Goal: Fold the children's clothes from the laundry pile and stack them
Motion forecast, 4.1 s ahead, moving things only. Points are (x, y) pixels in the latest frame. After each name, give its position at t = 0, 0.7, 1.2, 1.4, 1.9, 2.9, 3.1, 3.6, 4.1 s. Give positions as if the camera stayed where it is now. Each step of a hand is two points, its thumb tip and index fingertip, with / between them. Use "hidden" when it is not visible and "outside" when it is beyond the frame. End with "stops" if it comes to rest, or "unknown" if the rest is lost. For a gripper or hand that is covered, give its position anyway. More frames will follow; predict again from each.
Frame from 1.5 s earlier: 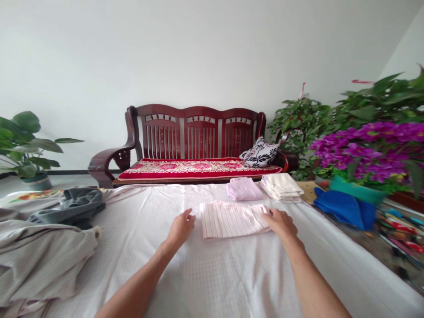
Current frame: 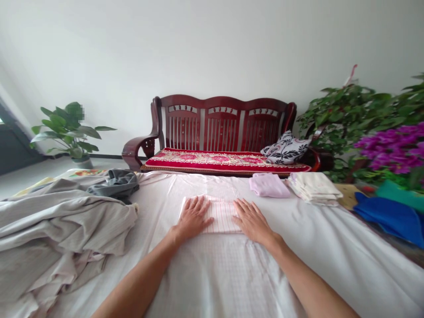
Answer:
pink striped garment: (219, 216) (211, 214) (226, 216) (227, 216) (234, 212) (233, 213) (234, 213) (236, 212) (240, 209)
left hand: (212, 218)/(210, 203) (186, 206)/(181, 199) (222, 195)/(214, 189) (233, 199)/(226, 192) (228, 208)/(229, 197) (222, 198)/(217, 196) (225, 193)/(223, 199) (233, 204)/(233, 203) (233, 200)/(232, 197)
right hand: (233, 216)/(231, 202) (225, 223)/(221, 206) (239, 201)/(228, 199) (234, 204)/(230, 197) (245, 209)/(243, 193) (245, 213)/(249, 201) (244, 214)/(249, 200) (243, 215)/(254, 196) (250, 209)/(246, 200)

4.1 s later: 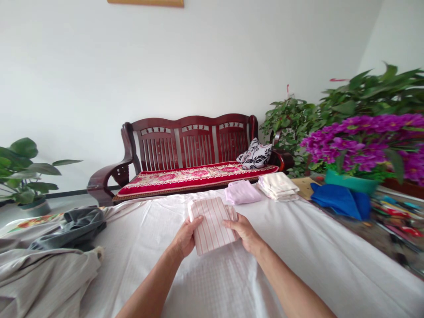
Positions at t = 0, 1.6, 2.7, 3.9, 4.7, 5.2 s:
pink striped garment: (212, 224) (241, 188) stops
light grey long-sleeve shirt: (46, 279) (46, 279) (46, 279) (46, 279) (105, 263) (148, 282)
left hand: (205, 216)/(206, 213) (203, 220)/(202, 214) (206, 224)/(206, 222) (32, 258)/(47, 236) (137, 240)/(150, 226) (123, 271)/(137, 241)
right hand: (222, 222)/(219, 213) (248, 185)/(252, 184) (238, 202)/(236, 195) (211, 242)/(208, 230) stops

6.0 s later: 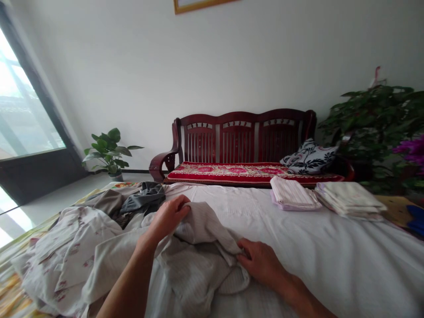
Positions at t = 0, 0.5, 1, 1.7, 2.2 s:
light grey long-sleeve shirt: (192, 252) (231, 246) (238, 246) (231, 251) (229, 258)
left hand: (187, 207)/(188, 209) (223, 254)/(223, 235) (230, 244)/(230, 244) (247, 293)/(244, 279) (231, 256)/(225, 260)
right hand: (240, 254)/(239, 254) (282, 224)/(277, 220) (279, 213)/(274, 211) (291, 215)/(284, 221) (282, 225)/(276, 223)

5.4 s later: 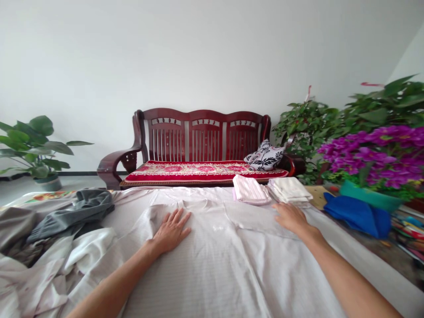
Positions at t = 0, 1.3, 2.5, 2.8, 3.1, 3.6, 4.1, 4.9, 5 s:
light grey long-sleeve shirt: (212, 256) (212, 256) (212, 256) (212, 256) (192, 257) (191, 256) (195, 258) (193, 255) (193, 254)
left hand: (189, 228)/(189, 213) (88, 242)/(88, 248) (100, 232)/(110, 230) (123, 229)/(126, 220) (122, 228)/(127, 219) (95, 214)/(118, 198) (102, 213)/(101, 222) (164, 211)/(161, 211) (163, 211)/(162, 210)
right hand: (276, 214)/(271, 207) (255, 226)/(248, 223) (252, 224)/(247, 214) (252, 224)/(248, 214) (252, 224)/(248, 213) (252, 224)/(249, 213) (252, 224)/(249, 213) (231, 201)/(228, 203) (222, 197)/(220, 198)

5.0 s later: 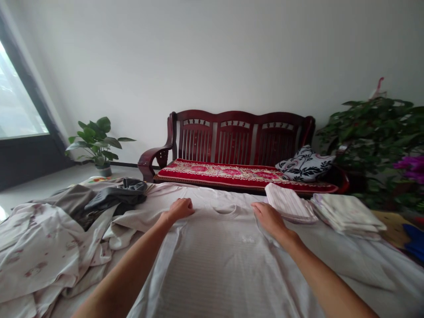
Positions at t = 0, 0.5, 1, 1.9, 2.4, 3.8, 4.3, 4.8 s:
light grey long-sleeve shirt: (219, 261) (220, 254) (219, 272) stops
left hand: (192, 210)/(191, 208) (192, 202)/(192, 202) (212, 222)/(211, 209) outside/(209, 269) outside/(204, 273) (136, 225)/(150, 213) (177, 225)/(176, 213) (176, 226)/(175, 212)
right hand: (255, 206)/(251, 206) (245, 206)/(246, 208) (235, 222)/(236, 210) (243, 292)/(239, 259) (260, 288)/(255, 258) (263, 287)/(259, 259) (268, 285)/(258, 261) (274, 241)/(271, 228)

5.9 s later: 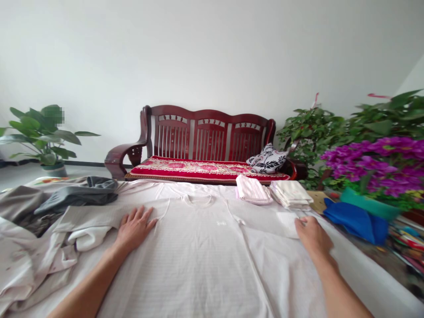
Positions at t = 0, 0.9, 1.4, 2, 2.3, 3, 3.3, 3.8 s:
light grey long-sleeve shirt: (195, 252) (196, 251) (207, 244) (202, 245) (203, 243) (204, 244) (202, 243) (199, 246)
left hand: (154, 220)/(151, 209) (164, 209)/(166, 210) (200, 208)/(199, 208) (181, 203)/(180, 196) (179, 199)/(179, 191) (176, 205)/(178, 199) (177, 204)/(177, 197) (175, 201)/(178, 197)
right hand: (297, 219)/(300, 220) (253, 210)/(249, 209) (252, 210)/(247, 209) (237, 215)/(233, 204) (237, 220)/(231, 207) (241, 219)/(235, 215) (241, 216)/(232, 211) (239, 220)/(235, 226)

